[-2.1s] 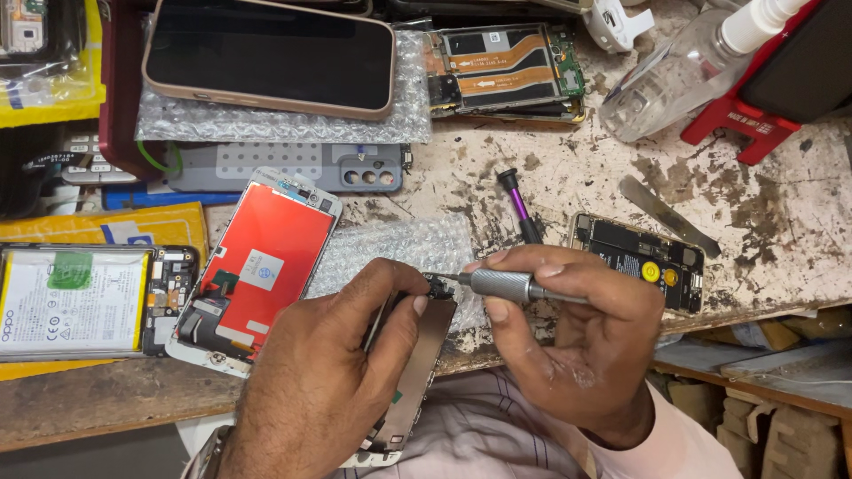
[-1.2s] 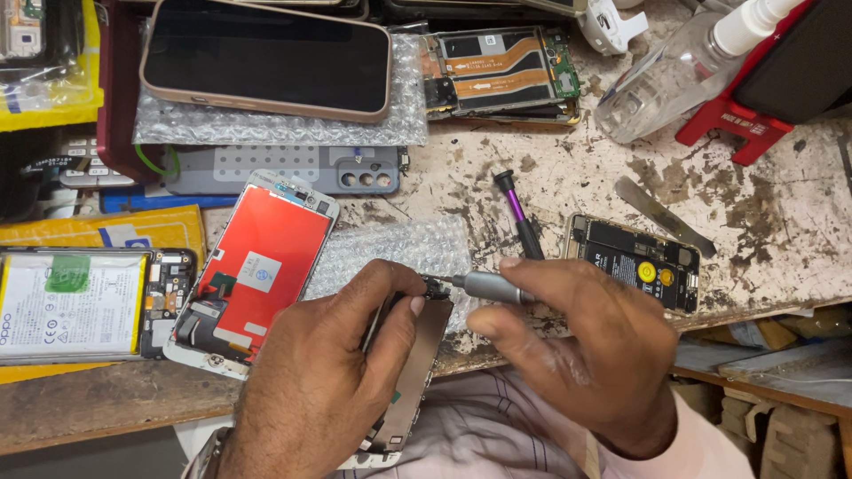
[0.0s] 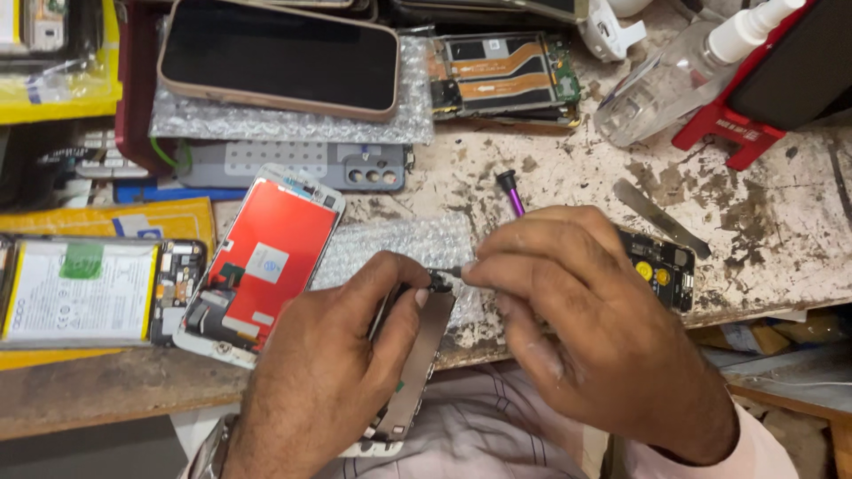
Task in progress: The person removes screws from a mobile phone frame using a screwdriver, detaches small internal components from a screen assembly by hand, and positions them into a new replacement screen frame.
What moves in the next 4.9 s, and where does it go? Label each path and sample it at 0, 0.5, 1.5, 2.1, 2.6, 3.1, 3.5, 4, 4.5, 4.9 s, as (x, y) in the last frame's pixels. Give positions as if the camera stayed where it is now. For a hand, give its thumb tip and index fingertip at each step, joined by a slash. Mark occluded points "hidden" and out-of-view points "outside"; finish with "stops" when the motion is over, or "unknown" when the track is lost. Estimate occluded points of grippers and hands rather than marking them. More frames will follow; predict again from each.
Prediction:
silver screwdriver: (459, 273) (502, 278) (586, 305) (575, 325) (597, 321) (596, 191) (551, 180) (543, 175) stops
white screen assembly with metal back: (413, 363) (414, 362) (408, 364) (413, 368) (411, 371) (409, 368) (407, 378) (415, 388) (408, 387) (422, 351)
small black flex cable component: (439, 282) (439, 281) (437, 283) (440, 285) (440, 284) (437, 286) (433, 295) (441, 309) (431, 315) (445, 326)
left hand: (417, 303)/(414, 286) (417, 302)/(411, 290) (420, 299)/(417, 287) (420, 302)/(417, 285) (420, 303)/(416, 289) (417, 305)/(417, 289) (401, 324)/(409, 305) (416, 341)/(419, 315) (427, 352)/(398, 247) (437, 375)/(411, 276)
right hand: (494, 297)/(489, 270) (490, 309)/(504, 274) (581, 323)/(586, 296) (576, 346)/(568, 310) (576, 351)/(521, 284) (582, 202)/(580, 174) (543, 195)/(532, 168) (449, 330)/(461, 298) (462, 317)/(469, 298) (476, 325)/(484, 307)

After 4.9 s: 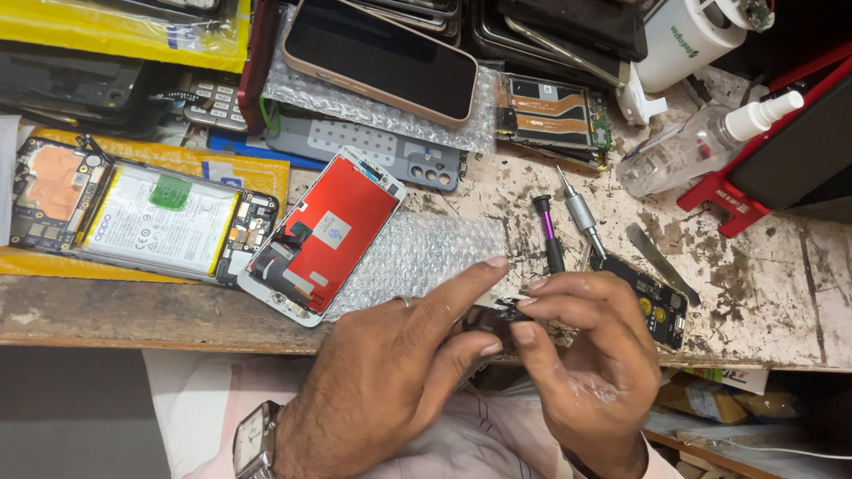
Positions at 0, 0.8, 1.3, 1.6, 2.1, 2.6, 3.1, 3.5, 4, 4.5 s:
white screen assembly with metal back: (485, 327) (531, 341) (541, 344) (514, 336) (469, 372) (468, 366) (464, 363) (465, 361) (465, 355) (461, 350)
small black flex cable component: (499, 314) (535, 352) (544, 354) (525, 328) (496, 281) (497, 271) (494, 265) (492, 269) (489, 267) (480, 261)
left hand: (490, 353)/(488, 260) (478, 377)/(529, 297) (485, 380)/(529, 300) (494, 370)/(507, 278) (485, 324)/(472, 249) (494, 312)/(484, 229) (487, 312)/(478, 233) (486, 316)/(477, 232) (489, 311)/(484, 229) (484, 302)/(473, 223)
right hand: (518, 322)/(531, 305) (531, 350)/(560, 332) (540, 356)/(565, 333) (541, 329)/(555, 310) (541, 302)/(548, 260) (537, 277)/(535, 253) (537, 268)/(536, 246) (532, 279)/(539, 254) (520, 275)/(531, 247) (506, 269)/(515, 243)

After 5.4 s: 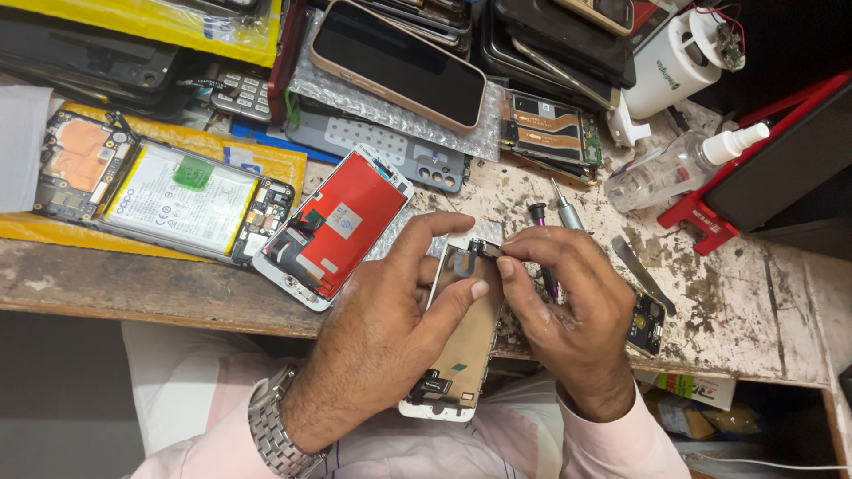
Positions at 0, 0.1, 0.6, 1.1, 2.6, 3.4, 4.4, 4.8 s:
white screen assembly with metal back: (461, 330) (460, 330) (460, 331) (474, 331) (530, 312) (544, 325) (535, 326) (505, 315)
small black flex cable component: (477, 253) (477, 252) (479, 253) (496, 266) (533, 319) (539, 335) (544, 340) (567, 342)
left hand: (473, 287)/(463, 222) (476, 285)/(466, 220) (477, 286)/(468, 219) (485, 305)/(481, 224) (511, 343)/(528, 275) (509, 354)/(542, 294) (510, 355)/(537, 288) (511, 325)/(506, 243)
right hand: (508, 259)/(516, 248) (509, 260)/(516, 247) (513, 257)/(514, 247) (517, 280)/(532, 253) (526, 310)/(565, 324) (533, 326)/(561, 335) (528, 329)/(561, 338) (554, 328)/(592, 335)

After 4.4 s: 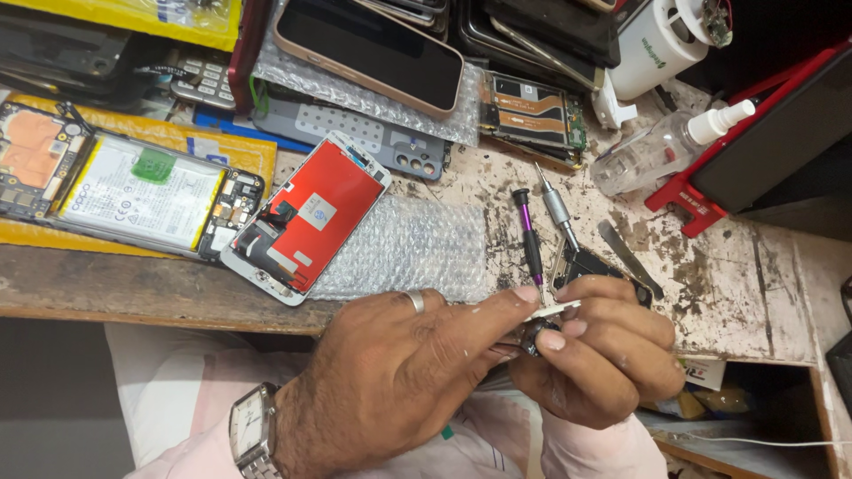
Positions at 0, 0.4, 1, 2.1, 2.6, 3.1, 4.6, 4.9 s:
white screen assembly with metal back: (522, 326) (488, 317) (473, 292) (575, 106) (568, 133) (542, 117) stops
white screen with red backing: (307, 218) (307, 218) (307, 218) (307, 218) (307, 218) (307, 218) (341, 200) (382, 220)
small black flex cable component: (534, 338) (557, 340) (628, 339) (626, 353) (603, 365) (578, 355) (543, 293) (550, 292)
left hand: (498, 356)/(521, 288) (496, 327)/(487, 242) (499, 253)/(479, 187) (618, 88)/(628, 62) (581, 115)/(583, 104) (548, 111)/(575, 75) (376, 232)/(332, 123) (416, 261)/(357, 146)
right hand: (518, 327)/(551, 336) (544, 325)/(583, 333) (634, 332)/(661, 333) (626, 351)/(647, 349) (601, 362)/(618, 355) (582, 354)/(595, 347) (553, 296)/(572, 287) (559, 291)/(579, 283)

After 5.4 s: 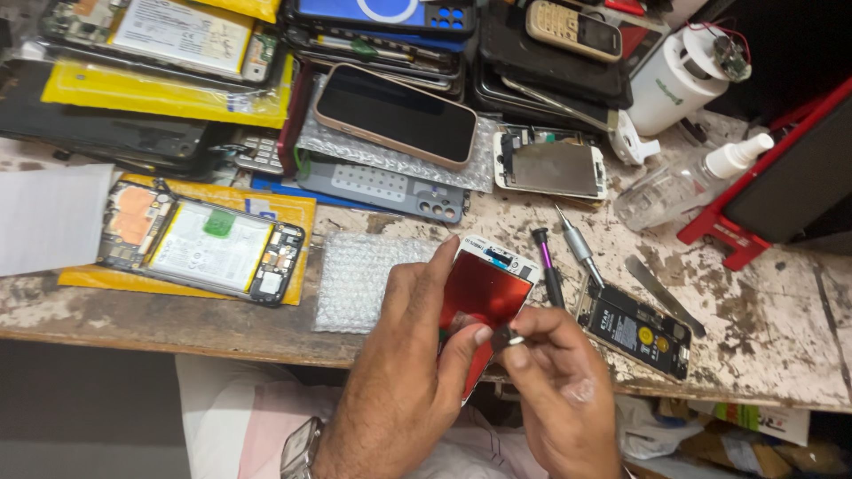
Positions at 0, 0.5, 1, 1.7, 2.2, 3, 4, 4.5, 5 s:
white screen with red backing: (475, 313) (473, 362) (476, 359) (474, 356) (470, 361) (468, 362) (464, 357) (466, 358) (470, 363)
small black flex cable component: (509, 339) (491, 345) (489, 350) (478, 355) (472, 364) (473, 366) (481, 369) stops
left hand: (479, 331)/(444, 238) (455, 296)/(458, 264) (454, 323)/(452, 291) (452, 325)/(458, 289) (461, 309)/(454, 293) (457, 315)/(451, 299) (460, 321)/(450, 312) (464, 328)/(450, 311) (471, 333)/(453, 312)
right hand: (512, 350)/(515, 322) (507, 357)/(507, 340) (505, 363)/(511, 341) (498, 367)/(505, 345) (494, 374)/(499, 353) (491, 375)/(497, 353) (486, 376)/(495, 354) stops

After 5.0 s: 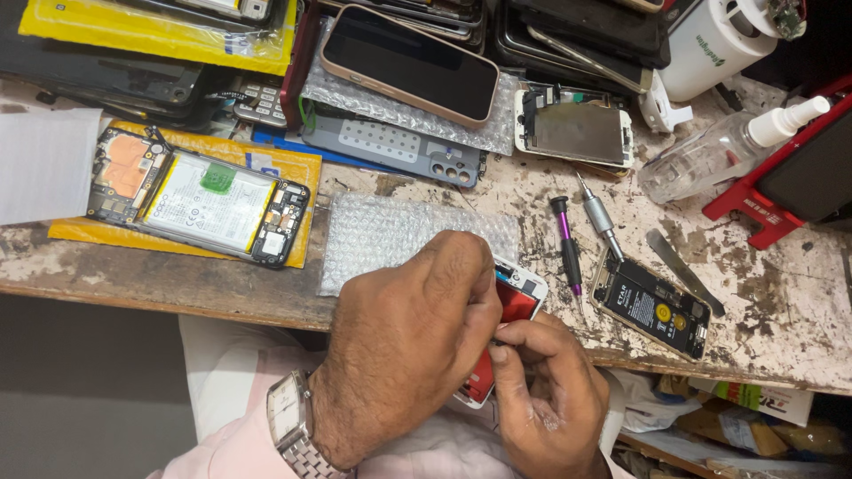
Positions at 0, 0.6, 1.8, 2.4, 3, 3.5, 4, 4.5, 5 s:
white screen with red backing: (490, 330) (483, 333) (428, 244) (420, 240) stops
small black flex cable component: (495, 341) (490, 339) (511, 274) (516, 284) (526, 302) (520, 306) (518, 315) stops
left hand: (493, 299)/(477, 276) (481, 271)/(450, 243) (425, 245)/(403, 191) (492, 321)/(509, 290) (483, 324)/(503, 318) (488, 329)/(497, 325) (486, 334)/(486, 333) (474, 332)/(490, 319) (475, 328)/(493, 309)
right hand: (498, 344)/(508, 326) (500, 348)/(511, 327) (527, 273)/(547, 269) (525, 288)/(534, 288) (530, 314)/(568, 303) (528, 317)/(548, 308) (519, 322)/(541, 319) (512, 329)/(535, 326) (515, 326)/(544, 326)

